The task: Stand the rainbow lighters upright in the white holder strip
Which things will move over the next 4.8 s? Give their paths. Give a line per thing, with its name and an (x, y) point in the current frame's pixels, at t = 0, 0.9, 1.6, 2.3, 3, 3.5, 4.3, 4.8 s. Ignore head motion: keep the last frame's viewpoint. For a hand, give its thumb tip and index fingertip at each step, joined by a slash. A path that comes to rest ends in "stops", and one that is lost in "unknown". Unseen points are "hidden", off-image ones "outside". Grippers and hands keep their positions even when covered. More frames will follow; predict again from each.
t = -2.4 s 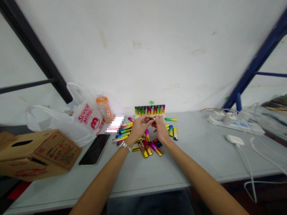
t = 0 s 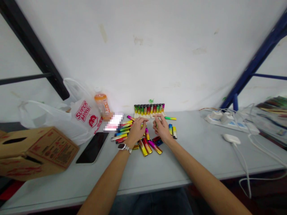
green rainbow lighter: (156, 124) (158, 125) (156, 122) (154, 107) (154, 108) (154, 108) (152, 109) (149, 110)
blue rainbow lighter: (162, 130) (162, 130) (162, 130) (162, 130) (162, 130) (162, 130) (158, 126) (156, 122)
left hand: (146, 122)/(149, 122) (146, 125)/(150, 125) (156, 125)/(157, 121) (156, 106)/(158, 105) (154, 107)/(155, 107) (155, 107)/(156, 107) (150, 109)/(153, 104) (145, 121)/(147, 121)
right hand: (155, 117)/(154, 118) (153, 122)/(155, 130) (158, 118)/(156, 122) (170, 112)/(167, 114) (169, 112)/(165, 115) (166, 116)/(163, 117) (160, 129)/(158, 127) (154, 115)/(154, 122)

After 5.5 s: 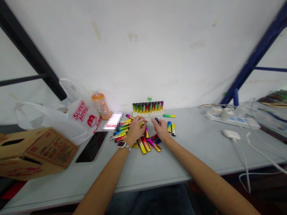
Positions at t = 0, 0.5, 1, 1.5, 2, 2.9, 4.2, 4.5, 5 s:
blue rainbow lighter: (157, 122) (157, 122) (155, 122) (156, 110) (155, 106) hidden (150, 108) stops
green-yellow rainbow lighter: (169, 116) (169, 116) (169, 116) (169, 116) (169, 116) (169, 115) (158, 120) stops
left hand: (145, 123)/(148, 123) (145, 123)/(148, 123) (150, 121)/(152, 119) (157, 108)/(156, 107) (155, 106)/(156, 105) (157, 115)/(160, 113) (152, 123)/(155, 124) stops
right hand: (152, 119)/(155, 127) (152, 119)/(156, 127) (154, 117)/(154, 123) (170, 107)/(166, 109) (171, 108)/(166, 113) (168, 117)/(166, 115) (153, 117)/(154, 125) stops

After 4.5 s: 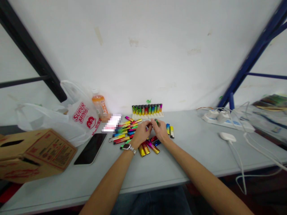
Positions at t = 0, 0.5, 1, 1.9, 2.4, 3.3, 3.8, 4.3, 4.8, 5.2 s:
green-yellow rainbow lighter: (157, 122) (157, 123) (155, 121) (158, 108) (156, 108) (153, 110) stops
blue-yellow rainbow lighter: (168, 129) (168, 129) (168, 129) (168, 129) (168, 129) (155, 125) (152, 122) (158, 126) stops
left hand: (151, 126)/(154, 125) (151, 126)/(153, 127) (155, 121)/(156, 118) (158, 107)/(160, 107) (157, 107)/(158, 107) (149, 125)/(153, 123) (150, 122)/(150, 122) (152, 124)/(152, 126) stops

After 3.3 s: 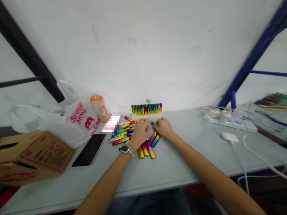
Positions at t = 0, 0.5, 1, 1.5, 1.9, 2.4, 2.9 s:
blue-yellow rainbow lighter: (155, 125) (152, 123) (158, 126) (159, 126) (158, 126) (154, 124) (158, 108)
left hand: (149, 125)/(152, 123) (150, 122)/(150, 123) (152, 124)/(152, 126) (152, 125)/(152, 127) (152, 125)/(152, 127) (154, 120)/(154, 121) (159, 108)/(161, 107)
right hand: (154, 125)/(157, 125) (149, 125)/(151, 124) (158, 118)/(157, 128) (161, 115)/(158, 128) (158, 118)/(158, 128) (154, 121)/(154, 119) (169, 116)/(171, 112)

